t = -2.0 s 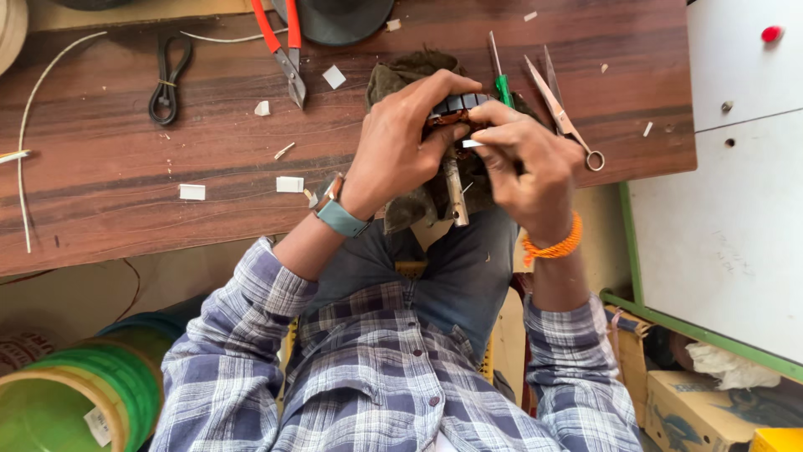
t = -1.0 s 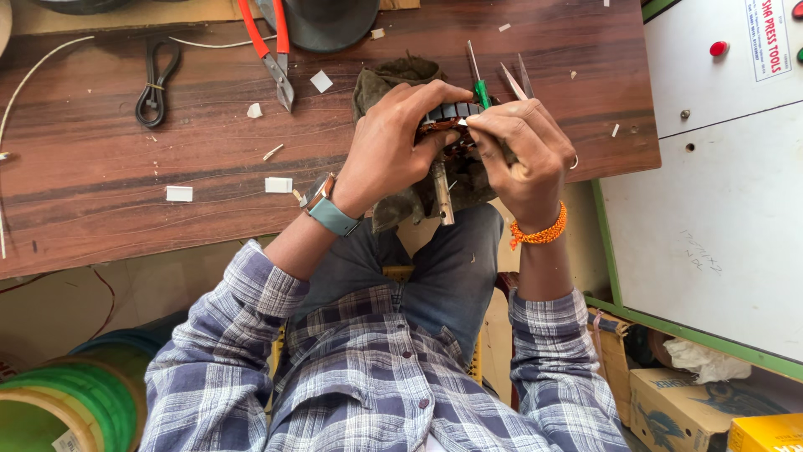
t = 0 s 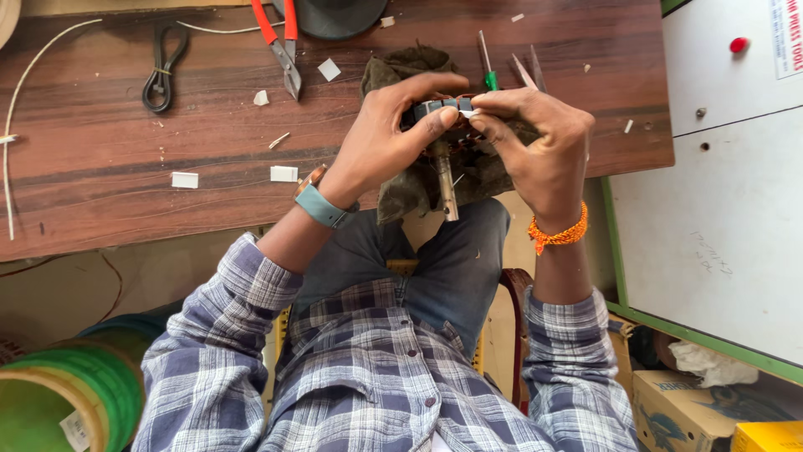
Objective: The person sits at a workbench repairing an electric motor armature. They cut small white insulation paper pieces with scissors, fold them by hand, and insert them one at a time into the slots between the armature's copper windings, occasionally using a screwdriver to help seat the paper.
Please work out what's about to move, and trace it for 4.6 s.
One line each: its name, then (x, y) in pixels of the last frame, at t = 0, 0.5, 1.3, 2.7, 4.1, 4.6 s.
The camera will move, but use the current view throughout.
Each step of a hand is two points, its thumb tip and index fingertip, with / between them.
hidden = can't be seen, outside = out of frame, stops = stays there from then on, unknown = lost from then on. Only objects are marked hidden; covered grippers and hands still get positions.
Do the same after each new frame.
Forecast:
motor armature with copper windings and shaft: (442, 122) (452, 135) (469, 137) (445, 151) (442, 165) (444, 164)
folded white insulation paper strip: (468, 113) (477, 135) (483, 139) (472, 157) (455, 173) (457, 168)
left hand: (458, 117)/(463, 80) (460, 143)/(469, 111) (474, 151)/(475, 114) (458, 173)/(449, 122) (451, 172)/(432, 136) (453, 177)/(437, 143)
right hand: (472, 111)/(479, 94) (487, 138)/(491, 129) (493, 149)/(492, 141) (463, 170)/(485, 117) (448, 177)/(465, 143) (447, 181)/(468, 145)

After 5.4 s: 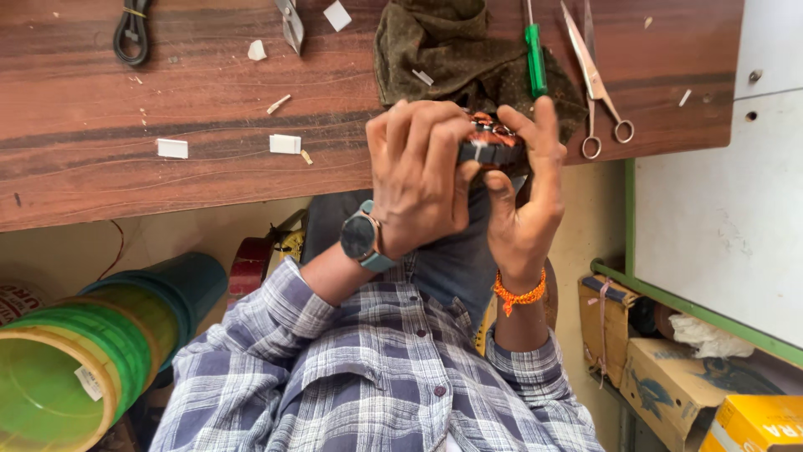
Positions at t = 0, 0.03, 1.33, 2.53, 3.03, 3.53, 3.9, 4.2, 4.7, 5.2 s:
motor armature with copper windings and shaft: (481, 142) (481, 140) (432, 93) (484, 81) (497, 90) (467, 113) stops
metal scissors: (595, 85) (595, 85) (595, 85) (595, 85) (595, 85) (595, 85) (595, 85) (587, 94) (588, 117) (589, 140)
white insulation paper piece: (285, 144) (285, 144) (285, 144) (285, 144) (285, 144) (285, 144) (285, 141) (267, 142) (233, 143) (271, 138)
left hand: (477, 157)/(468, 122) (476, 150)/(466, 115) (441, 121)/(457, 59) (468, 123)/(486, 42) (479, 104)/(484, 47) (261, 143)/(245, 125) (300, 146)/(280, 134) (271, 133)/(249, 134) (250, 137)/(246, 128) (270, 143)/(276, 120)
right hand: (487, 182)/(546, 108) (488, 182)/(554, 106) (473, 106)/(470, 108) (493, 108)/(496, 102) (488, 113)/(495, 99) (608, 126)/(596, 125) (615, 138)/(608, 131) (603, 137)/(605, 135) unknown

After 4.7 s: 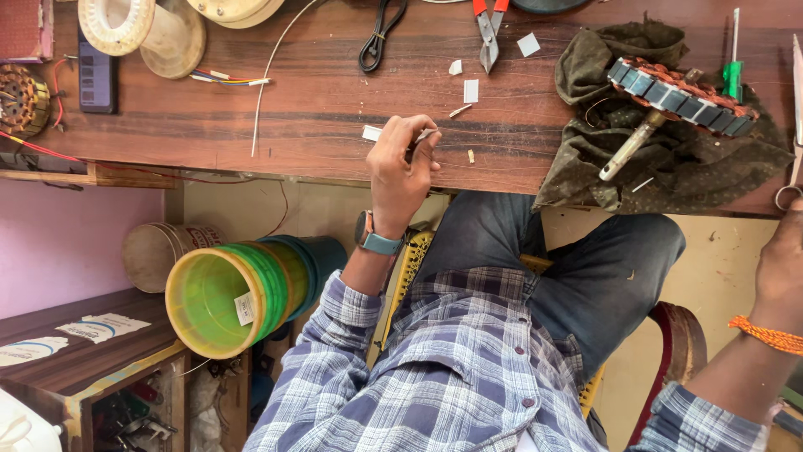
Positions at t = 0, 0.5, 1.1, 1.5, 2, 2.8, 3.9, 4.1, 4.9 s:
metal scissors: outside (802, 185) (545, 251) (532, 258) (535, 262) (659, 253) (549, 274) (542, 277) (558, 273)
white insulation paper piece: (425, 133) (456, 133) (536, 209) (528, 216) (532, 224) (552, 214) (549, 231) (543, 231) (549, 228)
left hand: (435, 133)/(434, 126) (450, 140)/(459, 122) (529, 200)/(535, 196) (527, 206)/(528, 203) (530, 213)/(526, 214) (540, 207)/(542, 210) (547, 221)/(552, 216) (539, 222)/(542, 219) (545, 217)/(544, 215)

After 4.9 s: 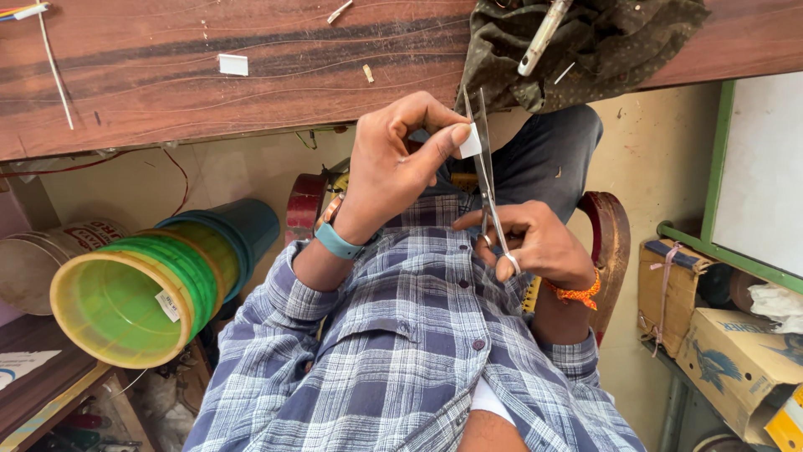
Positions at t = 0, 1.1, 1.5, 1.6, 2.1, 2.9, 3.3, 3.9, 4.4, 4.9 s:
metal scissors: (487, 191) (505, 171) (476, 199) (477, 192) (479, 193) (579, 149) outside outside stops
white insulation paper piece: (469, 141) (467, 118) (469, 128) (472, 135) (470, 136) (458, 107) (465, 133) (494, 163) (507, 168) (516, 152)
left hand: (463, 128)/(462, 126) (458, 111)/(465, 85) (461, 120)/(463, 117) (464, 124)/(465, 122) (464, 126)/(467, 123) (451, 112)/(462, 86) (451, 133)/(457, 127) (479, 157)/(478, 156) (496, 165)/(501, 165) (508, 150)/(508, 152)
right hand: (499, 278)/(461, 228) (486, 251)/(473, 213) (463, 277)/(450, 227) (463, 269)/(451, 227) (467, 272)/(455, 229) (552, 222)/(537, 208) outside (510, 167)/(513, 139) (512, 174)/(517, 165) (519, 156)/(529, 147)

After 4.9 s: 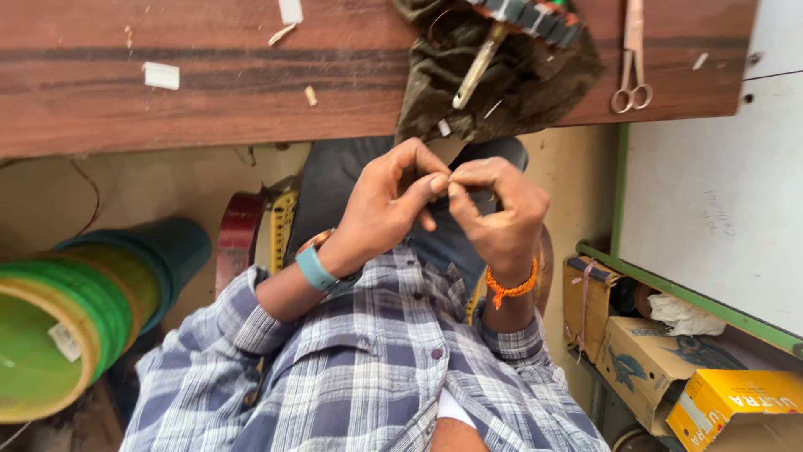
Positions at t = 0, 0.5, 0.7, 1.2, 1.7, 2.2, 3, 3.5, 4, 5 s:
motor armature with copper windings and shaft: (517, 20) (517, 20) (517, 20) (517, 20) (517, 20) (517, 20) (517, 20) (517, 20) (517, 20) (501, 17)
white insulation paper piece: (449, 178) (442, 176) (472, 163) (455, 167) (435, 186) (441, 191) (434, 182) (433, 220) (456, 176) (509, 61)
left hand: (443, 176)/(443, 178) (438, 178)/(433, 171) (459, 185)/(458, 162) (444, 177)/(453, 160) (429, 184)/(432, 180) (430, 186)/(431, 180) (428, 194)/(438, 171) (428, 231)/(437, 206) (443, 185)/(462, 148) (491, 33)/outside
right hand: (453, 182)/(461, 175) (452, 168)/(451, 163) (480, 162)/(473, 157) (464, 165)/(470, 155) (434, 187)/(447, 183) (448, 188)/(448, 176) (443, 181)/(449, 173) (450, 214)/(441, 208) (470, 178)/(461, 167) (521, 62)/(530, 63)

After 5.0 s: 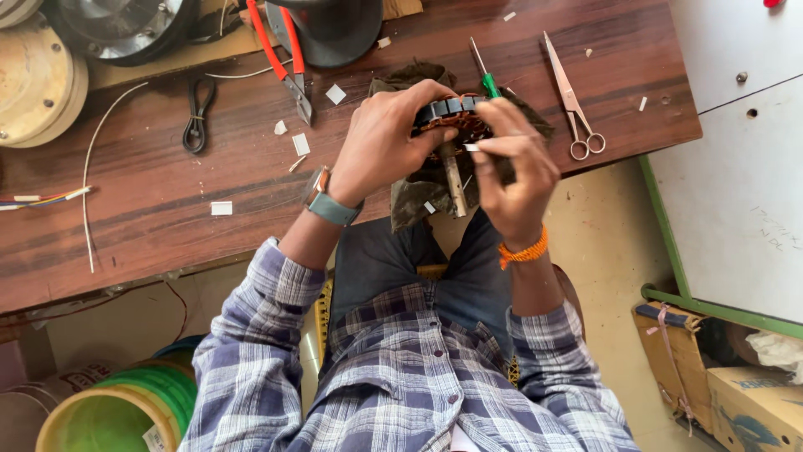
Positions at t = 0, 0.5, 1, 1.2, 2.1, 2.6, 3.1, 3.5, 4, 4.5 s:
motor armature with copper windings and shaft: (449, 122) (437, 98) (445, 106) (444, 108) (442, 120) (458, 128) (465, 129) (461, 128) (467, 116) (443, 155)
white insulation paper piece: (472, 147) (456, 122) (486, 110) (480, 110) (478, 114) (489, 129) (488, 130) (491, 126) (492, 107) (479, 157)
left hand: (453, 131)/(452, 97) (452, 111)/(450, 70) (466, 123)/(466, 84) (466, 124)/(468, 82) (475, 133)/(473, 74) (479, 136)/(482, 107) (481, 141)/(479, 109) (484, 134)/(479, 108) (484, 131)/(475, 107) (468, 171)/(478, 127)
right hand: (483, 146)/(489, 145) (452, 119)/(467, 118) (488, 107)/(502, 105) (484, 108)/(493, 104) (492, 120)/(491, 109) (499, 132)/(502, 120) (495, 137)/(495, 126) (502, 138)/(500, 124) (498, 124)/(489, 114) (472, 162)/(501, 117)

